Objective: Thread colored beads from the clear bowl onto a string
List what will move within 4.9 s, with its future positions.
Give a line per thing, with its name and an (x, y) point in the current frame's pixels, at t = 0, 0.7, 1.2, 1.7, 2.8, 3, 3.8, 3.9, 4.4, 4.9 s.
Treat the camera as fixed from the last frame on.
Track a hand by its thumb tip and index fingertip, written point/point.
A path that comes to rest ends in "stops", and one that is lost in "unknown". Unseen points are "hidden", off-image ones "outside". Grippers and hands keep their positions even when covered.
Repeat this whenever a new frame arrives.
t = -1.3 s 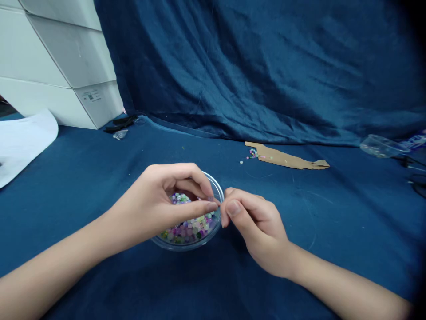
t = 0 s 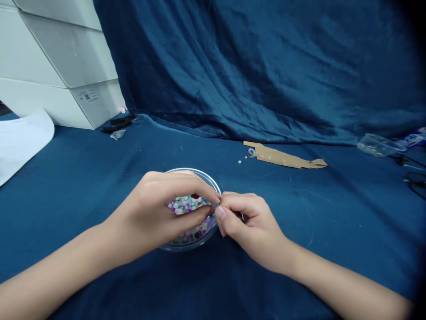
clear string with colored beads: (222, 206) (239, 214) (235, 216) (231, 215) (229, 206) stops
left hand: (214, 208)/(224, 207) (210, 202)/(218, 193) (179, 226)/(173, 237) (182, 227)/(176, 234) (211, 208)/(218, 201) (212, 206)/(217, 199) (214, 205)/(220, 200) (215, 203)/(220, 198) (215, 210)/(220, 201) (213, 207)/(221, 200)
right hand: (212, 210)/(237, 238) (215, 206)/(212, 222) (231, 190)/(229, 217) (227, 194)/(226, 221) (233, 203)/(229, 232) (233, 204)/(229, 233) (229, 203)/(232, 231) (229, 204)/(234, 232) (233, 203)/(230, 232) (233, 202)/(230, 232)

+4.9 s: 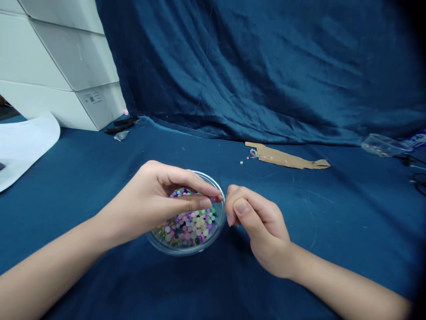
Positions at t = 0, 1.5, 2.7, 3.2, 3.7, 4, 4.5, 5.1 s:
clear string with colored beads: (230, 204) (227, 203) (270, 223) (283, 222) (271, 228) (256, 227) (242, 220) (239, 219)
pink-purple bead: (213, 199) (215, 198) hidden hidden (236, 146) (216, 154) (226, 177) (221, 181)
left hand: (215, 206)/(222, 199) (219, 204)/(222, 200) (260, 217)/(257, 219) (297, 188)/(282, 191) (245, 138)/(234, 146) (222, 150)/(216, 155) (231, 178)/(231, 175) (230, 189)/(227, 180)
right hand: (234, 201)/(231, 230) (222, 201)/(232, 230) (280, 137)/(271, 166) (300, 129)/(264, 142) (249, 165)/(238, 192) (230, 180)/(227, 199) (229, 180)/(226, 194) (246, 189)/(242, 207)

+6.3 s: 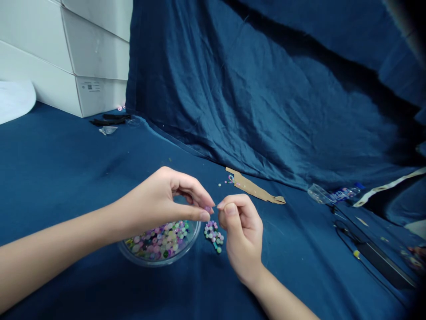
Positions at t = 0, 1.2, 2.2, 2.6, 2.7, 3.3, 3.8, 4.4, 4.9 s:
pink-purple bead: (208, 210) (211, 200) (212, 205) (212, 205) (212, 205) hidden hidden hidden hidden
left hand: (214, 219)/(214, 211) (214, 207)/(217, 196) (214, 211)/(217, 204) (213, 212)/(217, 206) (213, 212)/(217, 205) (212, 209)/(217, 205) (215, 211)/(215, 204) (140, 221)/(143, 220) (189, 201)/(191, 201)
right hand: (225, 203)/(218, 210) (225, 202)/(221, 217) (217, 206)/(216, 213) (216, 204)/(214, 210) (215, 203)/(214, 210) (212, 207)/(212, 213) (206, 215)/(203, 220) (234, 198)/(224, 214) (228, 203)/(220, 220)

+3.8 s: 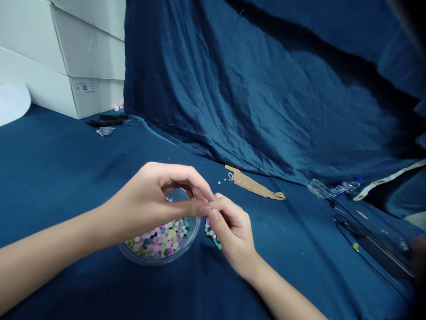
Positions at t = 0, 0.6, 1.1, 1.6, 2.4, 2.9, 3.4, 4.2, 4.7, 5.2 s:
clear string with colored beads: (212, 233) (212, 231) (217, 232) (217, 233) (216, 233) (217, 235) (216, 234) (215, 233) (213, 219) (212, 217)
left hand: (212, 209)/(212, 202) (140, 221)/(142, 220) (188, 199)/(189, 200) (206, 220)/(207, 217) (207, 220)/(205, 213) (211, 218)/(202, 211) (211, 217)/(201, 209) (210, 218)/(202, 210) (209, 218)/(205, 212) (206, 215)/(208, 213)
right hand: (205, 213)/(201, 218) (232, 195)/(222, 212) (226, 201)/(219, 217) (220, 216)/(214, 233) (218, 217)/(215, 234) (215, 216)/(209, 233) (215, 219)/(211, 236) (212, 218)/(213, 237) (208, 221)/(214, 241) (208, 214)/(215, 237)

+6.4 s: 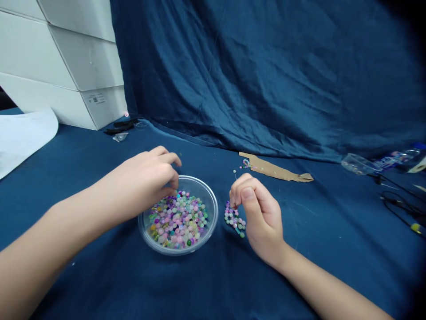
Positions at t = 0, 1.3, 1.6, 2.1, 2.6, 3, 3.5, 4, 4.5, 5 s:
clear string with colored beads: (234, 219) (237, 227) (240, 230) (240, 230) (237, 228) (236, 226) (233, 223) (234, 223) (235, 224) (236, 226)
left hand: (175, 187)/(175, 193) (221, 204)/(226, 196) (224, 206)/(227, 197) (224, 206)/(226, 197) (221, 204)/(228, 195) (222, 201)/(233, 192) (210, 200)/(224, 187) (172, 188)/(173, 195) (217, 203)/(225, 192) (221, 209)/(226, 199)
right hand: (243, 188)/(237, 210) (233, 202)/(234, 229) (231, 203)/(233, 231) (232, 201)/(235, 229) (231, 199)/(235, 226) (228, 193)/(230, 220) (226, 198)/(225, 223) (234, 189)/(232, 215) (237, 197)/(235, 225) (234, 197)/(233, 226)

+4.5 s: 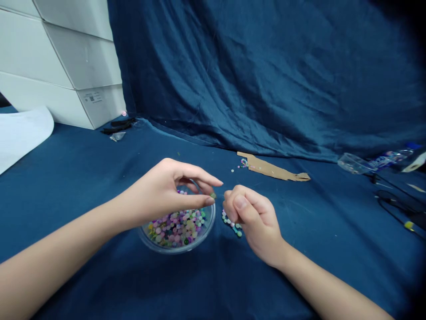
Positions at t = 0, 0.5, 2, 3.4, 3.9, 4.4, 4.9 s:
left hand: (214, 202)/(222, 191) (218, 208)/(222, 199) (217, 206)/(222, 198) (220, 201)/(217, 183) (192, 202)/(193, 207) (198, 206)/(202, 209) (219, 208)/(225, 200)
right hand: (233, 196)/(232, 224) (231, 197)/(230, 226) (223, 191)/(230, 219) (216, 200)/(212, 207) (236, 184)/(227, 202) (227, 191)/(226, 215) (233, 206)/(236, 230)

